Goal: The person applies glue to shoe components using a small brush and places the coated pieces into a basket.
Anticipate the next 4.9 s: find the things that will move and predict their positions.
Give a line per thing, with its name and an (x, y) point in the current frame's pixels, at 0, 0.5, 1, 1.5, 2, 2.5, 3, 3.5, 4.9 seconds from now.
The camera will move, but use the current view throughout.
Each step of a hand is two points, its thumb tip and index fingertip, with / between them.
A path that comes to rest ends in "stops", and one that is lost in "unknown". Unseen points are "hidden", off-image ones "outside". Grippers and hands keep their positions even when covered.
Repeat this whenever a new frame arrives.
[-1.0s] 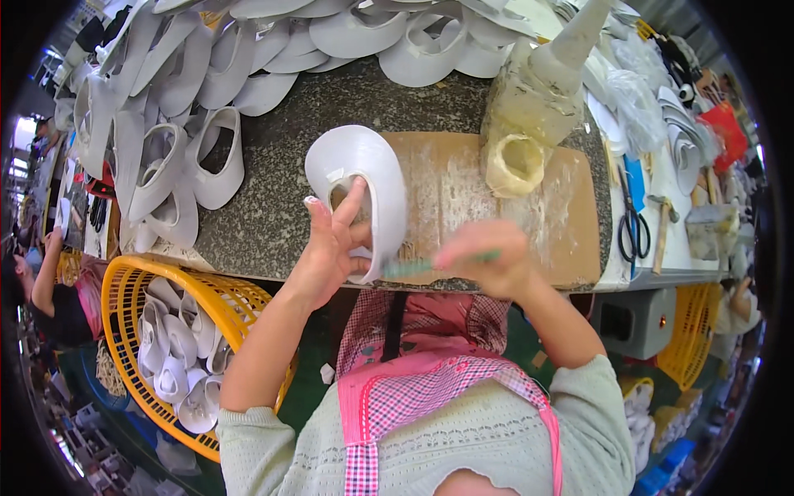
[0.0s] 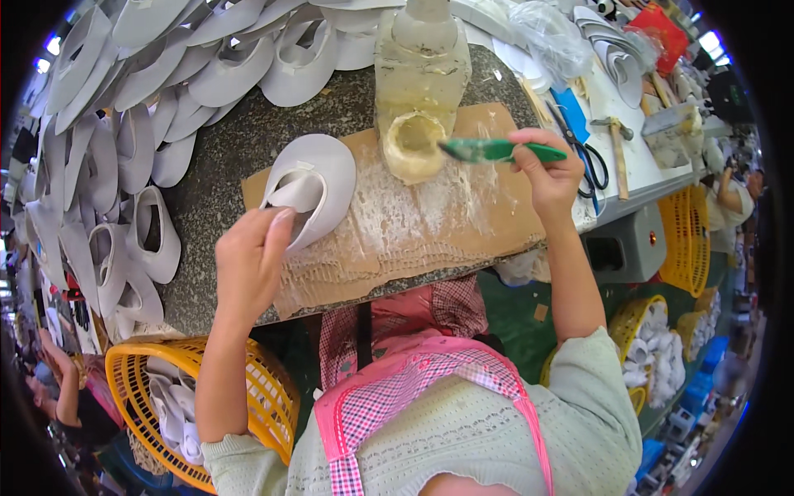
white shoe upper: (310, 188) (275, 259) (302, 247) (310, 248) (311, 243) (335, 229) (286, 208) (315, 209) (337, 212)
green glue brush: (499, 151) (422, 201) (349, 203) (398, 261) (405, 251) (436, 145) (445, 192) (404, 245) (376, 193)
left hand: (287, 221)/(289, 222) (299, 258)/(295, 239) (193, 257)/(291, 203) (265, 263)/(255, 250) (280, 296)/(292, 280) (301, 276)/(313, 252) (231, 232)/(239, 222) (293, 256)/(292, 243) (358, 296)/(363, 279)
right hand: (507, 157)/(505, 145) (442, 192)/(438, 177) (378, 220)/(373, 205) (399, 273)/(394, 263) (412, 260)/(403, 254) (459, 143)/(449, 134) (459, 189)/(454, 176) (424, 235)/(416, 226) (383, 186)/(377, 176)

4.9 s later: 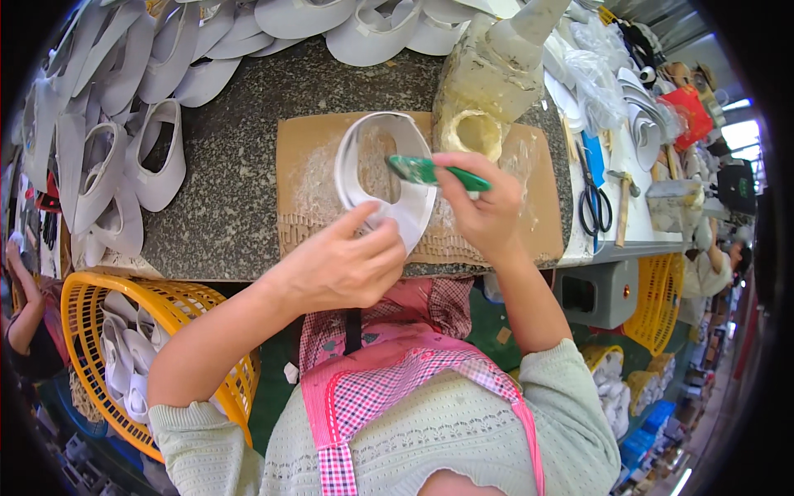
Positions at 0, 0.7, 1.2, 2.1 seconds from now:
white shoe upper: (386, 181) (359, 197) (354, 204) (363, 193)
green glue brush: (437, 172) (402, 202) (363, 181) (416, 224)
left hand: (385, 272)/(395, 255) (340, 270)/(350, 255) (338, 271)/(347, 255) (330, 258)/(337, 249)
right hand: (445, 169)/(444, 157) (414, 197)/(406, 186) (374, 192)/(366, 186) (427, 234)/(423, 230)

